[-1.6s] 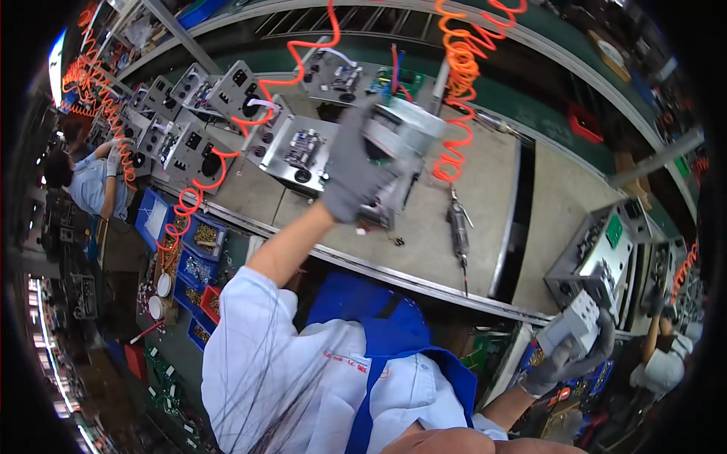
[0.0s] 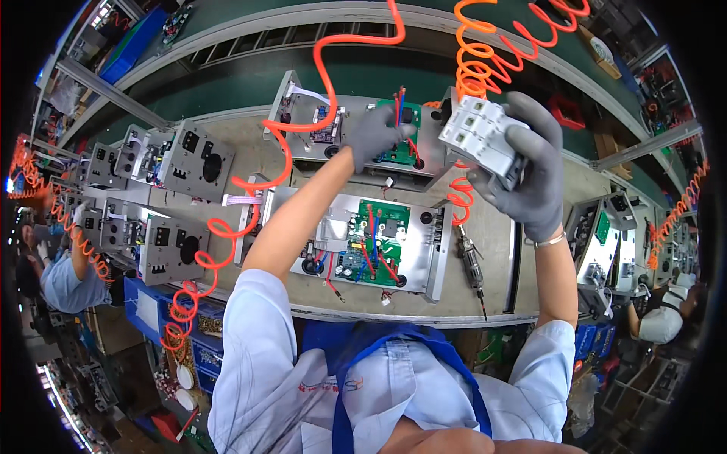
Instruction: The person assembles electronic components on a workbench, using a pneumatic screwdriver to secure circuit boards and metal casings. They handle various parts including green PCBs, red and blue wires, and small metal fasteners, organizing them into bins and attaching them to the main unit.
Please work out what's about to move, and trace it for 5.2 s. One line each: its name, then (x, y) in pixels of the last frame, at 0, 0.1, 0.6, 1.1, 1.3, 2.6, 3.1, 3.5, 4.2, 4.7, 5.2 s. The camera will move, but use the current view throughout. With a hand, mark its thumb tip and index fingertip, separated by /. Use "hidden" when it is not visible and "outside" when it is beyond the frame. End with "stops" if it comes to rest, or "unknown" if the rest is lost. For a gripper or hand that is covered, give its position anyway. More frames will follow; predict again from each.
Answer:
white-grey circuit breaker: (485, 138) (457, 131) (438, 108) (407, 63) (412, 107) stops
red wire: (400, 111) (406, 114) (388, 113) (382, 115) (382, 116) (385, 125) (385, 113) (384, 127) (402, 134) (397, 133) (386, 127)
left hand: (408, 120)/(407, 116) (409, 126)/(413, 125) (398, 123)/(401, 123) (386, 106)/(393, 111) (382, 107)/(389, 110) (385, 92)/(379, 94) (384, 103)/(382, 106) (385, 115)/(385, 122) (395, 114)/(388, 113) (394, 105)/(387, 103) (388, 106)/(389, 114)
right hand: (473, 175)/(505, 130) (453, 156)/(471, 109) (449, 96)/(447, 84) (405, 77)/(399, 40) (412, 113)/(396, 88) (421, 119)/(407, 81) (421, 118)/(407, 80) (423, 117)/(407, 80) stops

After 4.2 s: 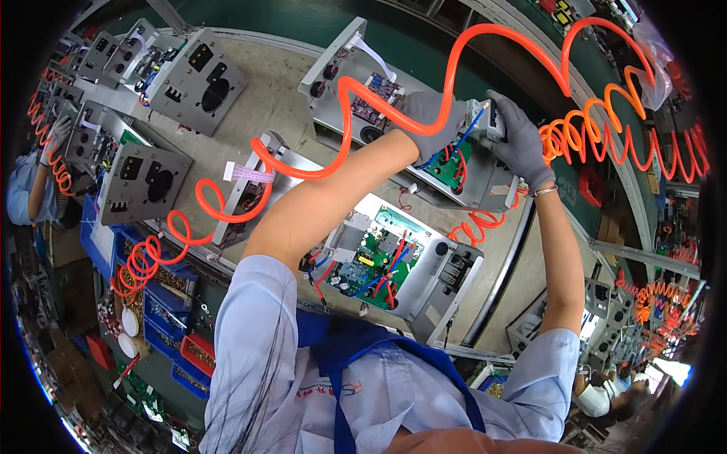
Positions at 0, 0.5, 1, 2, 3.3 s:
red wire: (454, 148) (449, 143) (445, 135) (447, 143) (455, 129)

